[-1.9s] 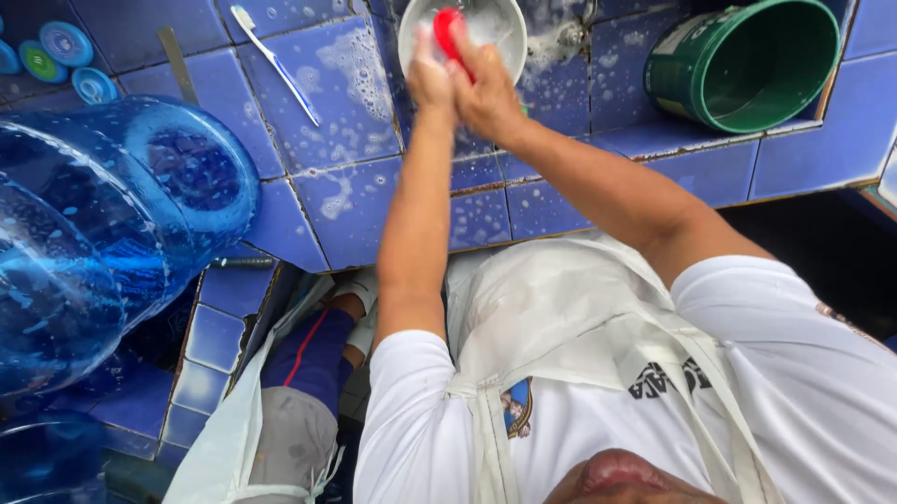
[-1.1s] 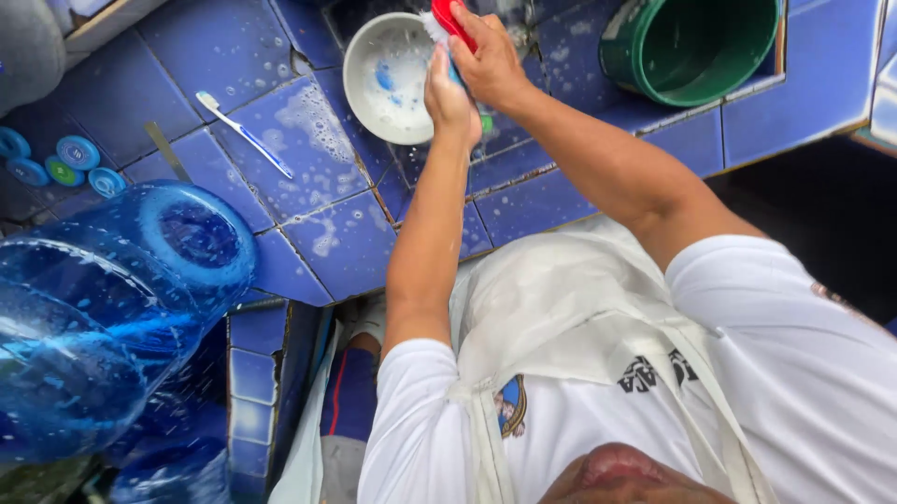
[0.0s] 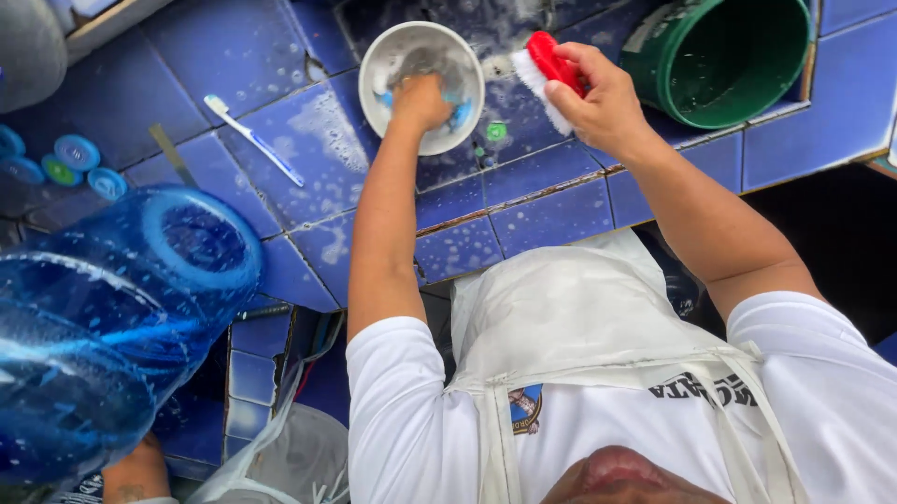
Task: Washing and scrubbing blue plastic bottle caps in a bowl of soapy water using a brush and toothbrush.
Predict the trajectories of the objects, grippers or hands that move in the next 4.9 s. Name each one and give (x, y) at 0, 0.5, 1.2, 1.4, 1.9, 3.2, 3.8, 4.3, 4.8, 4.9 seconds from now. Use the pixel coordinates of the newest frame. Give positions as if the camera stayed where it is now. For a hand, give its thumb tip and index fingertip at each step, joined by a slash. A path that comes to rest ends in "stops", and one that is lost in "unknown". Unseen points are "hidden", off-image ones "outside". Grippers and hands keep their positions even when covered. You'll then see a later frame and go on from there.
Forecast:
red scrub brush with white bristles: (549, 76) (438, 83) (475, 59) (451, 88) (685, 93) (413, 86) (428, 77) (496, 25) (775, 90) (792, 95)
blue plastic bottle cap: hidden (368, 108) (419, 89) (426, 59) hidden hidden hidden hidden hidden hidden
left hand: (444, 99)/(434, 89) (337, 100)/(362, 76) (393, 69)/(406, 69) (430, 58)/(457, 47) unknown
right hand: (552, 83)/(554, 47) (434, 92)/(440, 82) (479, 81)/(473, 42) (465, 100)/(459, 66) (703, 88)/(706, 54) (422, 109)/(410, 79) (440, 89)/(438, 82) (499, 46)/(499, 9) (780, 97)/(793, 64) (803, 95)/(820, 64)

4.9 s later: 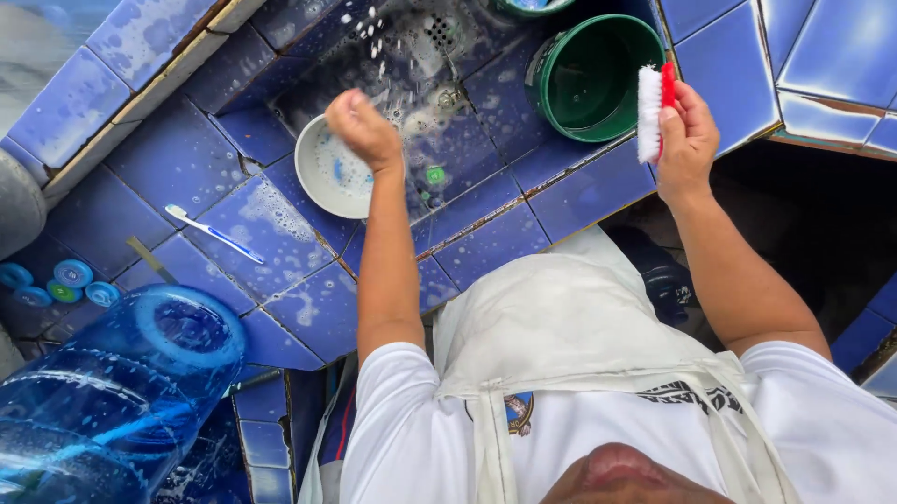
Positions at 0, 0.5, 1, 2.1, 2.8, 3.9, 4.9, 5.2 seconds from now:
red scrub brush with white bristles: (656, 111) (520, 134) (582, 144) (353, 139) (390, 124) (420, 95) (494, 67) (677, 86)
blue plastic bottle cap: hidden hidden hidden hidden (345, 150) (377, 140) (457, 33) hidden
left hand: (367, 86)/(363, 80) (426, 57)/(407, 24) (441, 19)/outside (394, 167)/(393, 164) (370, 161)/(353, 138) (350, 117)/(360, 114) (448, 20)/(465, 24) unknown
right hand: (664, 110)/(670, 81) (527, 147)/(527, 114) (580, 160)/(590, 131) (365, 149)/(372, 137) (397, 138)/(380, 103) (401, 97)/(398, 93) (507, 74)/(504, 40) (685, 91)/(694, 53)

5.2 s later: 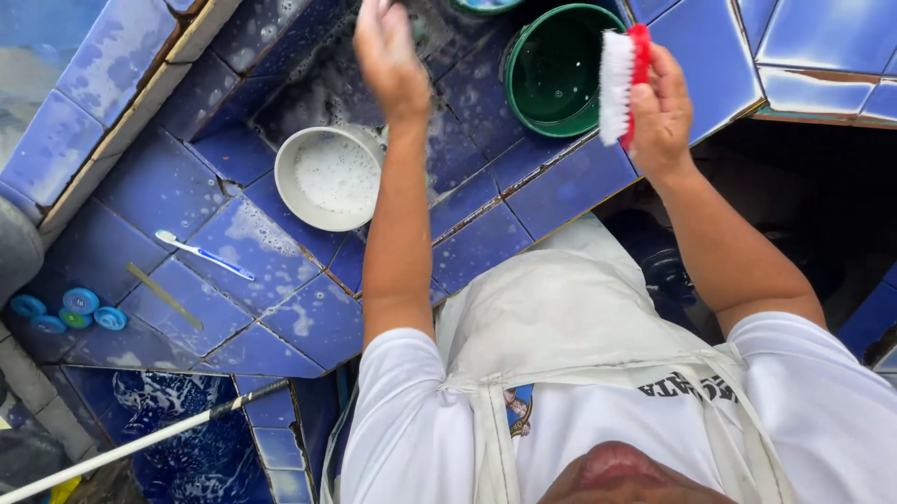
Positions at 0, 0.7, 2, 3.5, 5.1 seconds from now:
red scrub brush with white bristles: (625, 85) (363, 142) (339, 179) hidden hidden
blue plastic bottle cap: hidden (381, 179) (320, 171) (362, 253) (338, 180)
right hand: (633, 90)/(639, 50) (371, 156)/(371, 135) (344, 182)/(335, 152) (365, 233)/(363, 225) unknown

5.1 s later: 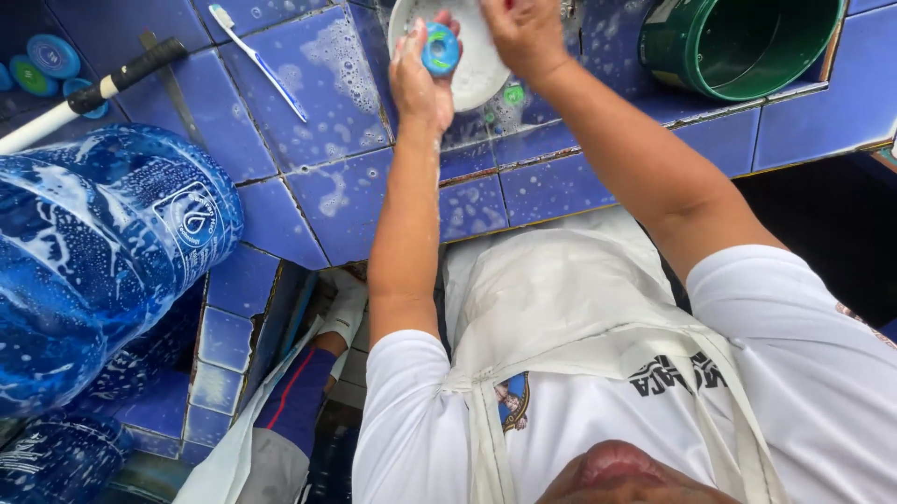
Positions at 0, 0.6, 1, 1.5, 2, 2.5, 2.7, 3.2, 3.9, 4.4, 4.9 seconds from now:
white and blue toothbrush: (259, 62) (261, 53) (445, 41) (481, 95) (529, 114) (542, 85) (553, 88) (584, 96) (773, 110) (734, 91) (644, 117)
blue plastic bottle cap: (440, 49) (285, 76) (408, 96) (444, 63) (472, 74) (495, 83) (494, 135) (497, 63) hidden hidden hidden
left hand: (411, 20)/(417, 13) (301, 86)/(277, 70) (415, 100)/(412, 58) (412, 34)/(454, 34) (491, 98)/(467, 116) (485, 68)/(503, 78) (494, 97)/(508, 130) (487, 39)/(506, 51) outside (435, 18)/(416, 6) (432, 55)/(431, 36)

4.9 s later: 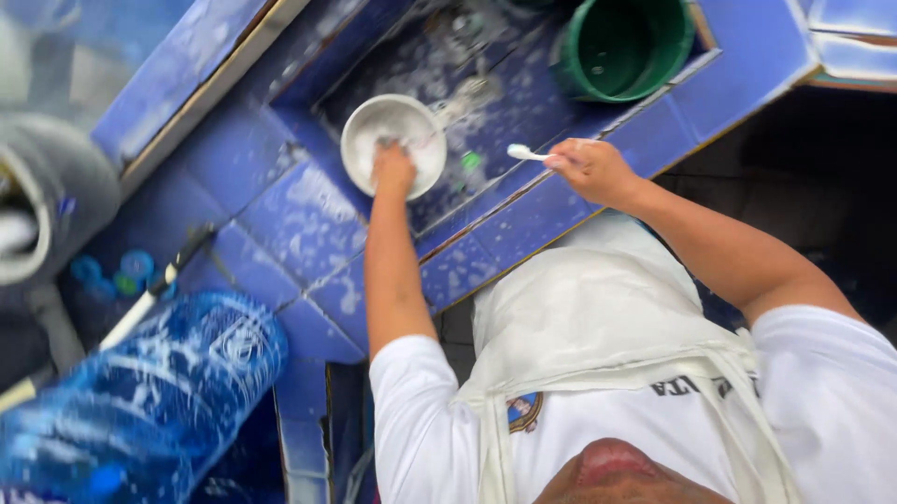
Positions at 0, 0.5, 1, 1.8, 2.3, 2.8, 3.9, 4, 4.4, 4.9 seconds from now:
white and blue toothbrush: (549, 158) (521, 153) (459, 187) (485, 164) (461, 182) (590, 136) (296, 187) (252, 207) stops
blue plastic bottle cap: hidden (390, 151) (453, 209) (444, 191) (438, 179) hidden hidden hidden hidden hidden
blue plastic bottle cap: hidden hidden hidden hidden hidden hidden (392, 198) (377, 208) (376, 200) (388, 216)
left hand: (402, 162)/(397, 148) (369, 134)/(395, 127) (459, 186)/(465, 211) (449, 182)/(467, 198) (417, 171)/(439, 163) unknown
right hand: (549, 160)/(550, 159) (526, 156)/(521, 163) (473, 187)/(478, 181) (472, 181)/(478, 181) (456, 185)/(475, 180) (594, 139)/(595, 158) (309, 166)/(312, 166) unknown

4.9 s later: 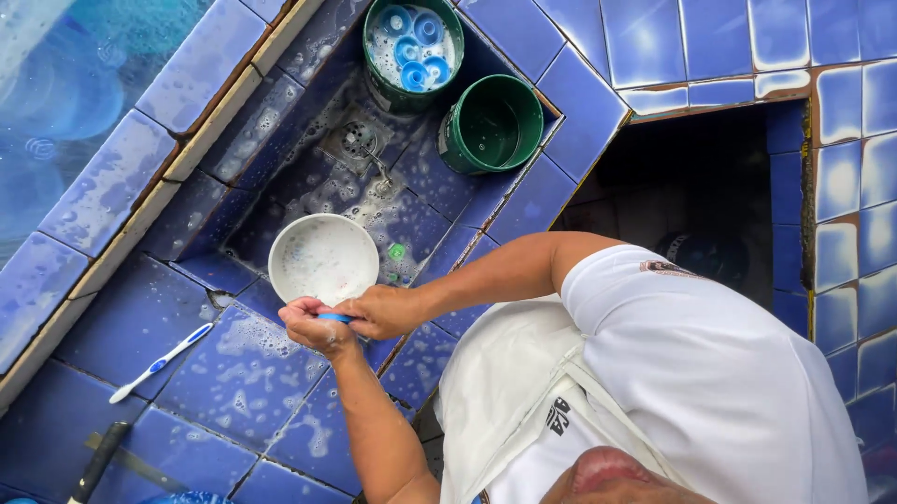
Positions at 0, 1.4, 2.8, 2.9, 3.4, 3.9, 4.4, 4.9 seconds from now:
red scrub brush with white bristles: hidden hidden (351, 231) (351, 191) (430, 223) (517, 183) (458, 204) (325, 213)
blue plastic bottle cap: (335, 318) (328, 380) (315, 272) (339, 265) (380, 186) hidden hidden hidden
left hand: (276, 314)/(316, 304) (304, 378)/(310, 368) (290, 262)/(298, 259) (311, 254)/(314, 259) (356, 169)/(371, 162) (314, 261)/(298, 267) (343, 279)/(327, 283) (312, 225)/(327, 217)
right hand: (347, 325)/(328, 315) (341, 271)/(343, 268) (354, 243)/(339, 221) (353, 211)/(346, 184) (434, 220)/(423, 201) (527, 179)/(523, 156) (463, 204)/(454, 180) (333, 261)/(322, 235)

